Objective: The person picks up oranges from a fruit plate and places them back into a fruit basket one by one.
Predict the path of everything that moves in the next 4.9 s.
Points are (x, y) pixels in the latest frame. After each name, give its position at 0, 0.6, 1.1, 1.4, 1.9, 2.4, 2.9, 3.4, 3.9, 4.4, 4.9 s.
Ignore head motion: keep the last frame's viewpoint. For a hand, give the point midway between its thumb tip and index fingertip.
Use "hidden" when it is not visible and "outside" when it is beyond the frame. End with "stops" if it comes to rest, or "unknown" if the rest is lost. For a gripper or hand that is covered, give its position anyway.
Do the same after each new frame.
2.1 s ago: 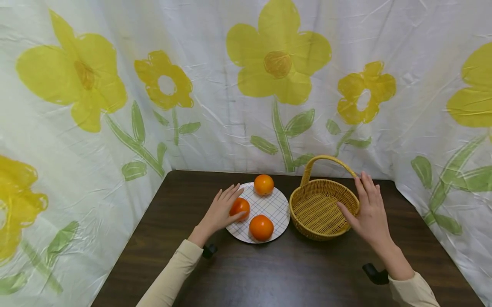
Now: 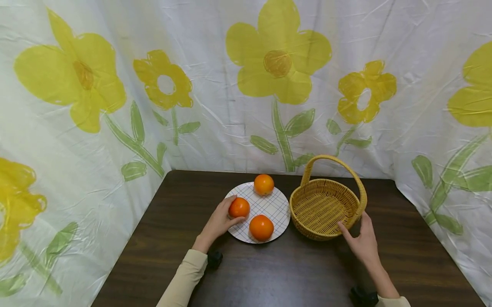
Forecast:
orange: (239, 209) (238, 209) (238, 208) (240, 205) (247, 203) (255, 201) (265, 200) (272, 198) (277, 196) (282, 193) (291, 192)
left hand: (237, 208) (237, 208) (237, 207) (239, 205) (246, 202) (253, 199) (263, 198) (271, 196) (276, 194) (282, 190) (291, 190)

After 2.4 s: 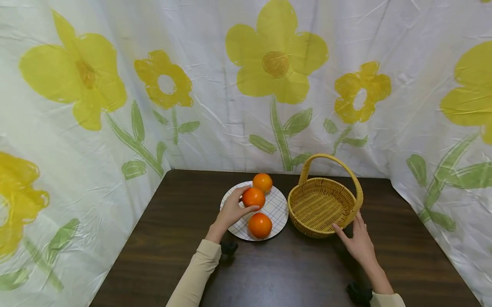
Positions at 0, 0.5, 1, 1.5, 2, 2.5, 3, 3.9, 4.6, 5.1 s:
orange: (254, 199) (264, 198) (271, 196) (276, 194) (280, 191) (289, 190) (294, 191) (302, 193) (305, 195) (306, 197)
left hand: (251, 197) (262, 196) (269, 194) (274, 192) (280, 189) (289, 188) (294, 188) (303, 191) (305, 193) (306, 197)

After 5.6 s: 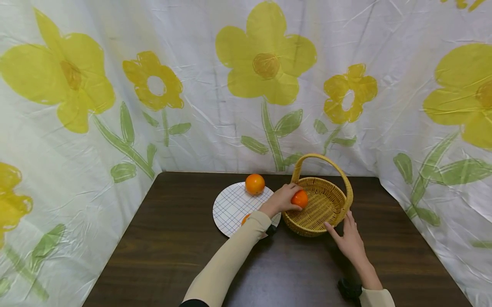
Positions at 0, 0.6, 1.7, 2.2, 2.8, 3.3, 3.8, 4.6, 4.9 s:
left hand: (299, 199) (300, 201) (300, 199) (296, 196) (292, 193) (289, 193) (284, 196) (276, 200) (273, 202)

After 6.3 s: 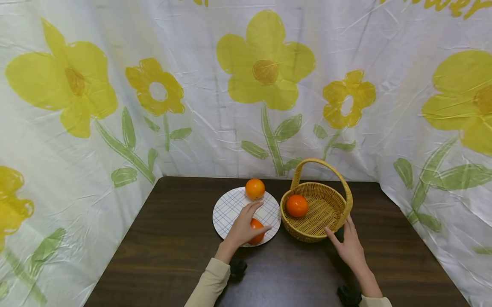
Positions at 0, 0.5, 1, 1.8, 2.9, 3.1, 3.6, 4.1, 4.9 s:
orange: (254, 231) (254, 231) (254, 231) (254, 231) (252, 231) (254, 230) (258, 227) (263, 224) (276, 219)
left hand: (264, 215) (261, 220) (259, 223) (256, 227) (254, 228) (255, 228) (260, 226) (266, 223) (278, 217)

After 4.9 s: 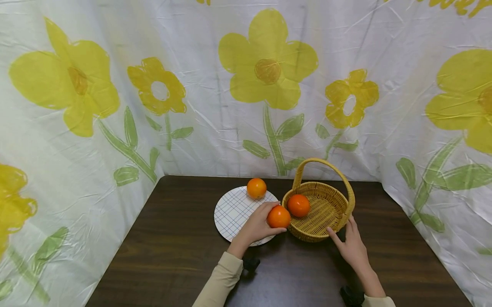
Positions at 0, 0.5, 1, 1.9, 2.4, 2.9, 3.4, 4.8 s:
orange: (278, 218) (283, 216) (289, 214) (298, 214) (302, 214) (304, 214) (306, 215) (314, 218)
left hand: (280, 217) (284, 214) (290, 213) (300, 212) (304, 213) (306, 213) (308, 212) (316, 217)

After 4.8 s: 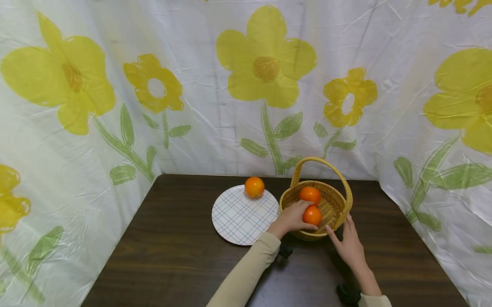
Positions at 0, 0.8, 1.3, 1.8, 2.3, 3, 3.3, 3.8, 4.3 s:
left hand: (313, 216) (314, 214) (314, 214) (313, 213) (310, 214) (305, 212) (302, 209) (294, 204) (286, 202)

